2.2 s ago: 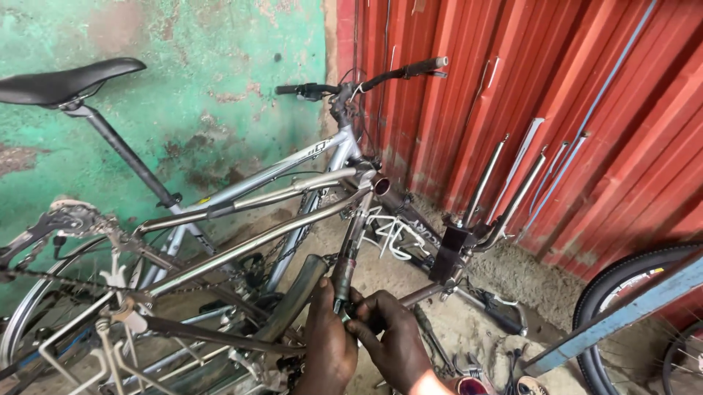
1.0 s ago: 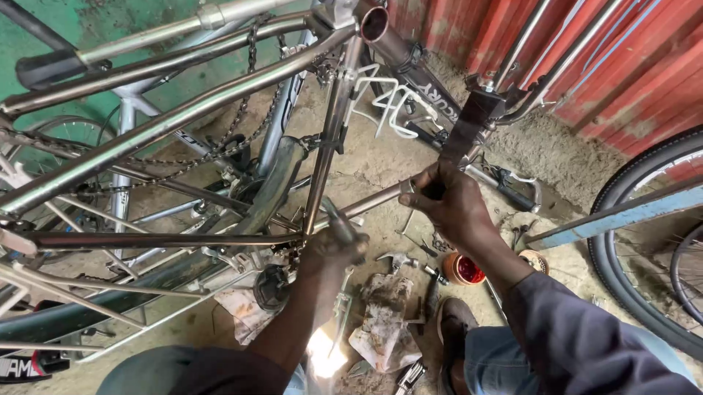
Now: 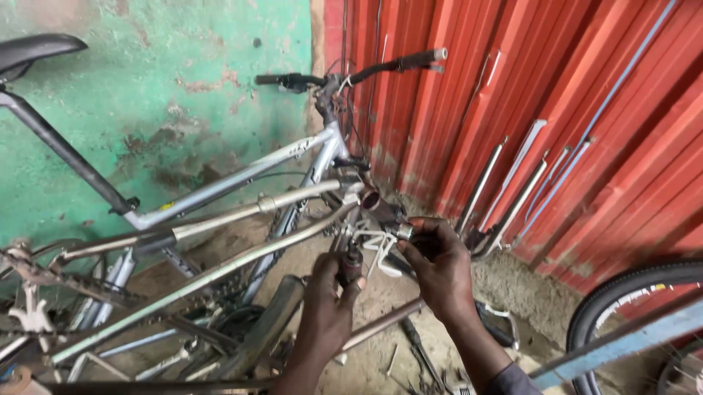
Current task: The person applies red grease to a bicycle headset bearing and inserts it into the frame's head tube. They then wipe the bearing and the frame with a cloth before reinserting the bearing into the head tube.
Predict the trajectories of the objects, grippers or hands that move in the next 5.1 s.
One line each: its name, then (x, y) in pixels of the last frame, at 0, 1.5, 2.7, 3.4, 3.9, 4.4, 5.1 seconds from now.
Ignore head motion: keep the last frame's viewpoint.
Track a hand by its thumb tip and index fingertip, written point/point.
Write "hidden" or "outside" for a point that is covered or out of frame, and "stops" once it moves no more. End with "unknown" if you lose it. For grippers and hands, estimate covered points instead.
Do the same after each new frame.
dark bottom bracket spindle: (350, 266) (309, 282) (308, 292) (302, 287) (314, 300) (302, 304) (314, 324)
silver threaded bearing cup: (405, 230) (369, 201) (398, 210) (361, 225) (348, 285) (340, 297) (353, 321)
stained white cloth: outside outside outside outside outside outside (377, 377)
left hand: (361, 278)/(354, 267) (335, 262)/(330, 262) (332, 274)/(337, 271) (322, 263)/(333, 264) (340, 285)/(349, 282) (332, 290)/(341, 293) (342, 308)/(349, 321)
right hand: (401, 244)/(410, 229) (364, 211)/(379, 201) (391, 209)/(398, 201) (359, 236)/(370, 220) (370, 335)/(372, 331) outside (405, 304)/(408, 314)

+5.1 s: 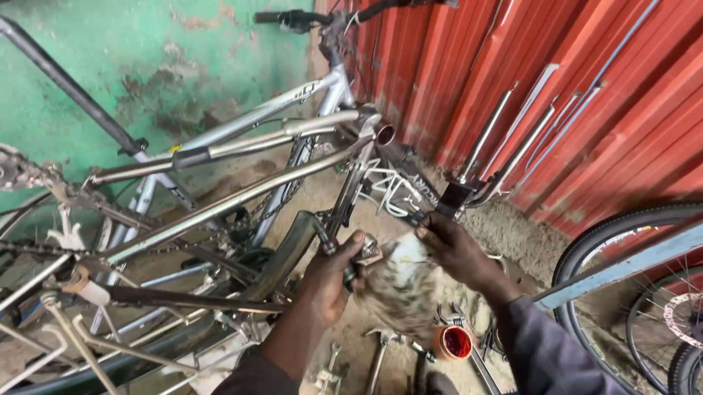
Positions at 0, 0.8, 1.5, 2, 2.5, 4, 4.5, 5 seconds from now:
dark bottom bracket spindle: (334, 250) (347, 248) (318, 230) (324, 228) (330, 233) (323, 228) (313, 227) (319, 229)
silver threaded bearing cup: (370, 248) (381, 245) (353, 224) (360, 220) (367, 224) (358, 220) (346, 213) (355, 218)
stained white cloth: (402, 280) (392, 276) (443, 161) (386, 147) (385, 149) (381, 165) (414, 239) (382, 316)
left hand: (361, 235)/(366, 249) (377, 238)/(381, 244) (341, 213)/(351, 221) (352, 209)/(356, 217) (357, 216)/(360, 221) (350, 208)/(356, 216) (337, 205)/(346, 213) (347, 208)/(357, 213)
right hand: (417, 235)/(419, 244) (376, 259)/(368, 262) (407, 177)/(410, 167) (385, 146)/(386, 126) (378, 136)/(381, 114) (383, 157)/(392, 129) (412, 210)/(403, 209) (399, 304)/(377, 275)

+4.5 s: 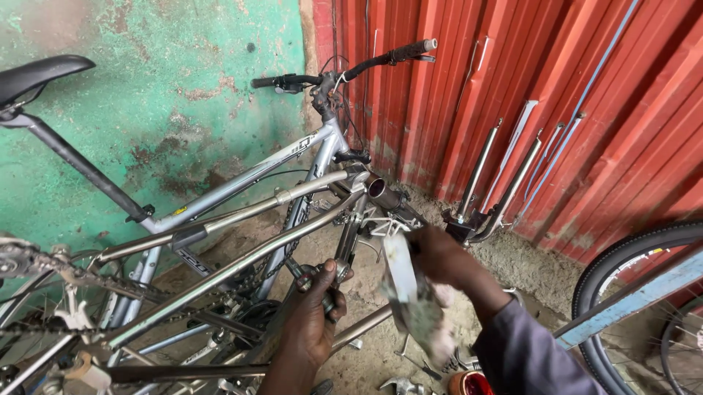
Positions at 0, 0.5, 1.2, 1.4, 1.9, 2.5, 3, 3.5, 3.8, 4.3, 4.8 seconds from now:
dark bottom bracket spindle: (311, 287) (317, 290) (320, 284) (324, 279) (319, 266) stops
silver threaded bearing cup: (343, 270) (352, 275) (385, 197) (373, 189) stops
stained white cloth: (413, 291) (389, 373) (384, 360) (382, 356) (377, 346) stops
left hand: (333, 263)/(343, 269) (342, 267)/(353, 269) (330, 253)/(349, 262) (331, 247)/(349, 256) (329, 240)/(341, 245) stops
right hand: (410, 259)/(400, 258) (405, 361)/(381, 330) (381, 212)/(389, 196) (370, 200)/(381, 187) (369, 196)/(379, 187) (365, 199)/(371, 184) (371, 190)/(385, 193) (369, 199)/(377, 188) (371, 193)/(383, 195) (367, 196)/(377, 185) (371, 199)/(381, 187)

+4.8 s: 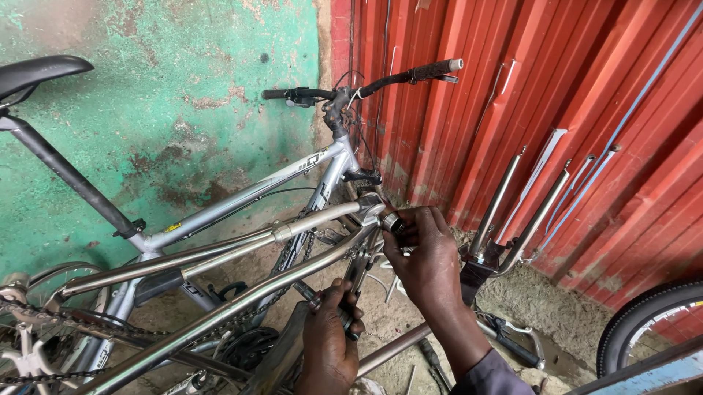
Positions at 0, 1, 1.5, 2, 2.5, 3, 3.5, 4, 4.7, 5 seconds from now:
dark bottom bracket spindle: (324, 308) (305, 310) (323, 322) (324, 331) (343, 339) (330, 314) (328, 312) (323, 310) (329, 306) (323, 298)
silver threaded bearing cup: (391, 222) (406, 231) (419, 234) (422, 242) (423, 246) (421, 242) (419, 241) (417, 241) stops
chrome bicycle frame: (244, 301) (271, 292) (282, 301) (250, 344) (256, 349) (286, 337) (288, 329) (281, 332) stops
left hand: (339, 279)/(348, 283) (278, 268)/(292, 279) (297, 281)/(311, 288) (296, 289)/(317, 298) (340, 306)/(353, 309) (351, 289)/(365, 297) stops
right hand: (387, 233)/(399, 221) (398, 241)/(412, 225) (411, 246)/(426, 231) (415, 253)/(433, 238) (417, 255)/(431, 238) (413, 255)/(430, 243) (418, 233)/(432, 260) (407, 251)/(428, 232) (410, 243)/(427, 243) (411, 242)/(427, 242)

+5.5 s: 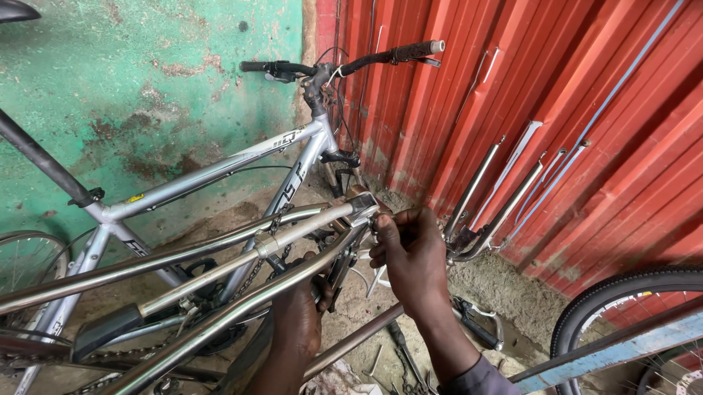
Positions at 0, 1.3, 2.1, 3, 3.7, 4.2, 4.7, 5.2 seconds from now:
right hand: (380, 220)/(393, 227) (395, 218)/(388, 226) (377, 231)/(394, 226) (389, 220)/(395, 229) (380, 224)/(396, 220) (386, 218)/(397, 225) (379, 236)/(395, 223) (379, 224)/(397, 235)

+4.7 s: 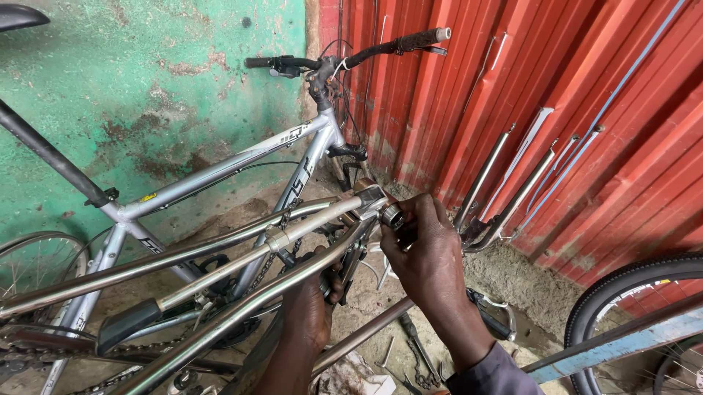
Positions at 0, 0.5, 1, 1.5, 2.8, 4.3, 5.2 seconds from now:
right hand: (385, 227)/(401, 214) (385, 216)/(404, 225) (393, 206)/(397, 233) (384, 222)/(401, 211) (382, 223)/(396, 211) (405, 209)/(407, 217) (385, 227)/(398, 215)

